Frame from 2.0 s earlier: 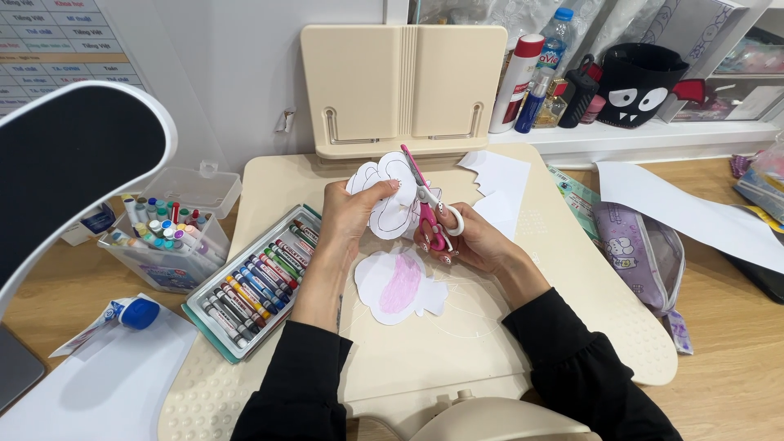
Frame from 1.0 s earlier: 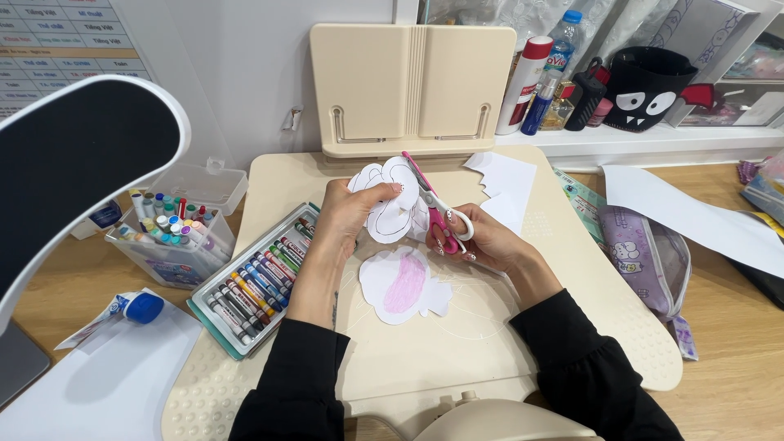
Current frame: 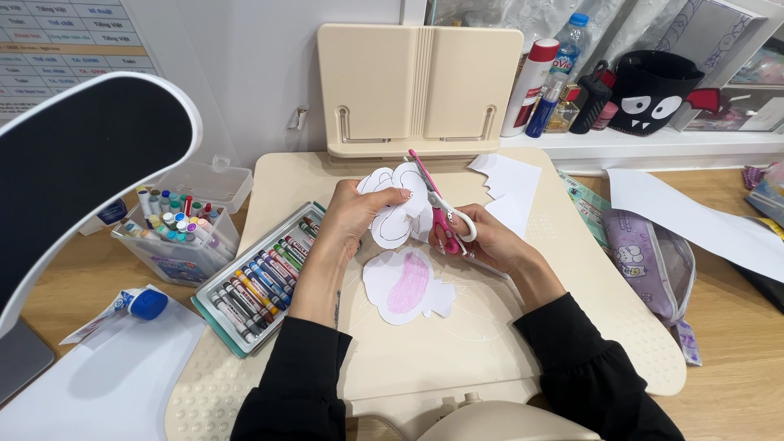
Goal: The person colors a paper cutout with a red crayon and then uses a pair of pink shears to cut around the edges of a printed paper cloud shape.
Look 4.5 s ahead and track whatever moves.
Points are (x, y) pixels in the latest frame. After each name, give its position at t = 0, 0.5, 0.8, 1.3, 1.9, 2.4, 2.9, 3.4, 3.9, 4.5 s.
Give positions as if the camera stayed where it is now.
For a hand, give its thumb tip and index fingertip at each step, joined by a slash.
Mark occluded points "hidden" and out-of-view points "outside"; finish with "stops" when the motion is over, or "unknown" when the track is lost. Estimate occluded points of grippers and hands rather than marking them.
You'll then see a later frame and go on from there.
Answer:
pink and white scissors: (437, 201) (437, 202) (439, 204) (443, 206) (473, 166) (444, 177) (453, 177) stops
printed paper cloud shape: (397, 205) (396, 206) (398, 208) (399, 210) (432, 125) (399, 141) stops
left hand: (412, 198)/(403, 195) (412, 201)/(402, 197) (413, 206)/(404, 201) (414, 208)/(403, 200) (447, 162)/(450, 181) (418, 158)/(417, 176) (429, 167)/(425, 187) (429, 168)/(426, 186) (425, 166)/(421, 186) (421, 166)/(415, 183)
right hand: (443, 211)/(441, 243) (443, 218)/(447, 245) (447, 216)/(452, 244) (453, 221)/(458, 245) (464, 177)/(448, 202) (445, 193)/(431, 216) (456, 185)/(436, 213) (454, 186)/(437, 214) (456, 189)/(442, 217) (459, 197)/(451, 223)

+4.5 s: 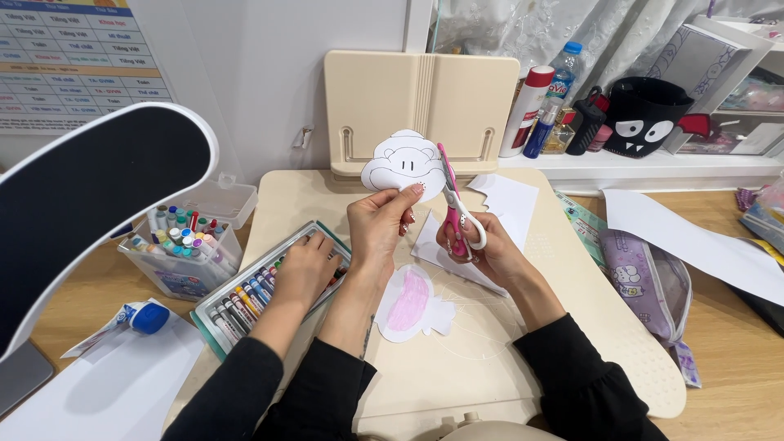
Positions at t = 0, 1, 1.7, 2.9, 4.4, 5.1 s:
pink and white scissors: (453, 201) (440, 202) (450, 201) (455, 211) (454, 215) (454, 223)
printed paper cloud shape: (404, 165) (395, 158) (408, 160) (416, 166) (430, 167) (436, 177)
left hand: (422, 187)/(415, 203) (420, 182)/(422, 199) (428, 188)/(429, 203) (429, 195)/(423, 205) (428, 197)/(426, 213) (428, 209)/(423, 222)
right hand: (458, 217)/(450, 242) (439, 224)/(432, 240) (454, 217)/(445, 240) (465, 232)/(462, 251) (465, 235)/(462, 252) (471, 245)/(469, 257)

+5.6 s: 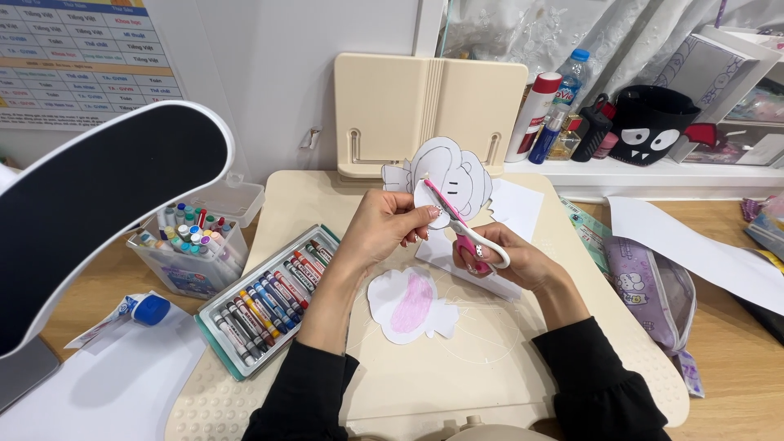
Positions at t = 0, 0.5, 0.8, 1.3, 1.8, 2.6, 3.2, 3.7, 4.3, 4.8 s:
left hand: (435, 213)/(429, 227) (438, 211)/(433, 225) (441, 203)/(436, 219) (429, 189)/(431, 201) (428, 189)/(430, 202) (435, 193)/(437, 208) (437, 195)/(439, 209) (439, 196)/(440, 210) (434, 189)/(425, 188) (433, 185)/(433, 193)
right hand: (475, 253)/(472, 266) (472, 244)/(465, 260) (471, 241)/(463, 259) (466, 234)/(455, 256) (466, 236)/(457, 255) (468, 233)/(458, 249) (471, 233)/(462, 249) (466, 234)/(458, 249) (456, 247)/(456, 256) (462, 241)/(455, 254)

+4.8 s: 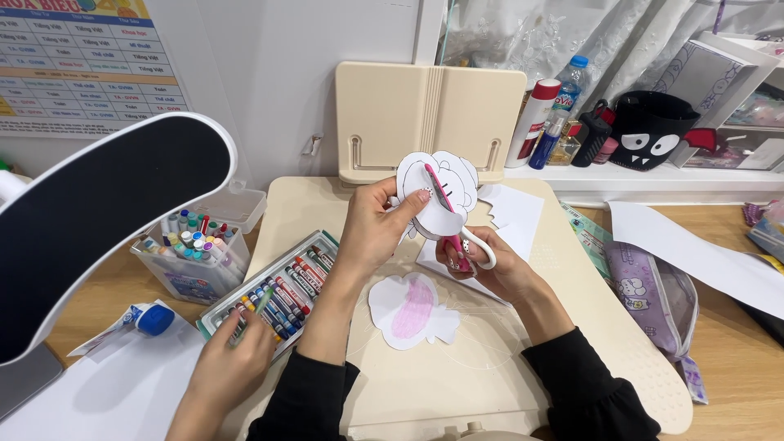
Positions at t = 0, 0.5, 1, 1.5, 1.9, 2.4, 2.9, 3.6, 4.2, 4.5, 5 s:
pink and white scissors: (454, 225) (451, 221) (450, 220) (449, 220) (451, 218) (451, 219) (460, 214) stops
printed paper cloud shape: (436, 192) (433, 190) (433, 190) (432, 190) (438, 194) (440, 194) (447, 194) (447, 194) (453, 200) (454, 201) (458, 206)
left hand: (432, 191)/(433, 199) (430, 190)/(431, 196) (428, 191)/(429, 198) (428, 192)/(429, 198) (437, 197)/(437, 203) (432, 194)/(430, 202) (437, 191)/(440, 198) (435, 190)/(438, 196) (444, 195)/(447, 200) (444, 197)/(445, 201) (450, 204)/(450, 207)
right hand: (462, 246)/(455, 259) (458, 246)/(450, 260) (457, 245)/(450, 261) (453, 246)/(450, 261) (455, 243)/(447, 257) (448, 247)/(441, 251) (459, 234)/(445, 252) (454, 240)/(446, 247) (462, 231)/(448, 244) (466, 233)/(448, 241) (471, 236)/(453, 247)

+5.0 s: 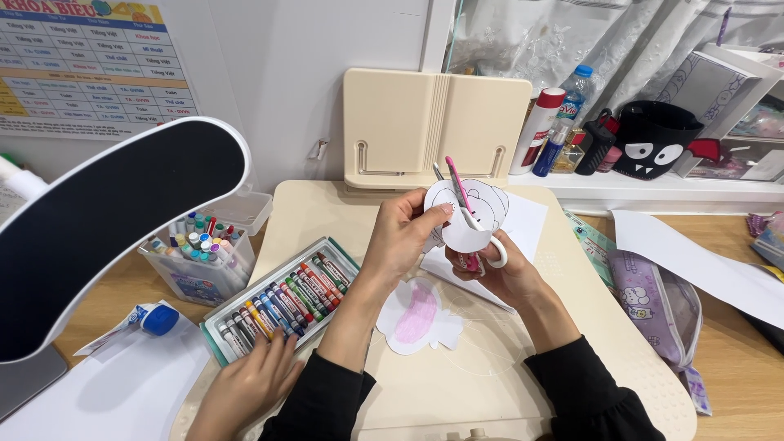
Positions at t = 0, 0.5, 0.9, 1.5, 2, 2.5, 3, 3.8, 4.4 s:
pink and white scissors: (468, 217) (467, 217) (468, 218) (467, 221) (463, 225) (461, 230) (485, 256) (471, 229) (471, 227)
printed paper cloud shape: (464, 212) (461, 209) (464, 216) (463, 223) (458, 227) (451, 223) (430, 229) (442, 238) (445, 240)
left hand: (456, 210)/(456, 212) (451, 204)/(453, 211) (455, 210)/(455, 216) (453, 215)/(450, 222) (444, 220)/(446, 224) (446, 215)/(449, 215) (425, 215)/(431, 221) (461, 225)/(463, 230) (459, 223)/(462, 229)
right hand: (476, 241)/(458, 252) (473, 246)/(457, 255) (479, 242)/(456, 244) (481, 247)/(466, 246) (478, 248)/(468, 248) (481, 252)/(463, 265) (512, 286)/(510, 302) (491, 251)/(485, 273) (489, 245)/(479, 268)

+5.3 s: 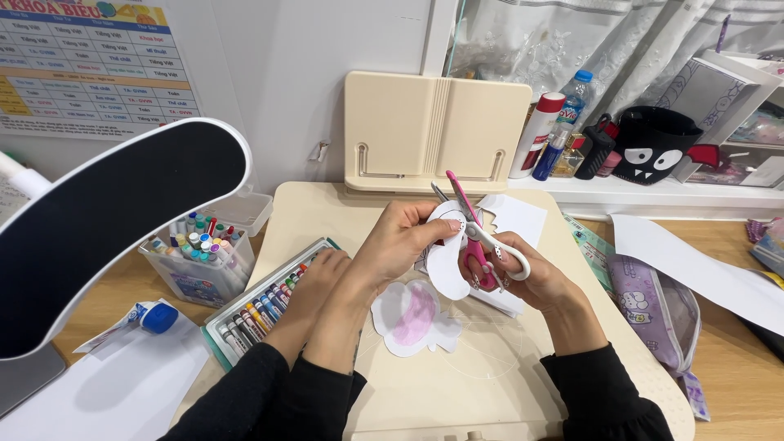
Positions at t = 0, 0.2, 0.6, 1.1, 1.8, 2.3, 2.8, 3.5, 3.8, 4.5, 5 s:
pink and white scissors: (474, 232) (473, 233) (477, 242) (510, 197) (478, 221) (491, 215) (491, 221) (490, 228) (489, 227) (488, 236) (522, 189)
printed paper cloud shape: (447, 246) (445, 248) (443, 256) (468, 173) (431, 199) (439, 212) (438, 215) (438, 223) (437, 222) (436, 226) (473, 148)
left hand: (456, 229)/(453, 236) (455, 232)/(452, 239) (457, 243)/(457, 245) (434, 172)/(412, 180) (449, 181)/(433, 165) (471, 200)/(459, 192) (467, 206)/(454, 199) (467, 209)/(457, 200) (470, 210)/(458, 200) (464, 216)/(451, 207) (437, 173)/(440, 189)
right hand: (492, 252)/(482, 275) (492, 256)/(483, 279) (500, 264)/(494, 286) (521, 218)/(501, 247) (497, 250)/(473, 271) (510, 240)/(484, 265) (512, 250)/(499, 271) (512, 262)/(506, 277) (511, 262)/(501, 278) (507, 269)/(507, 283) (523, 220)/(495, 239)

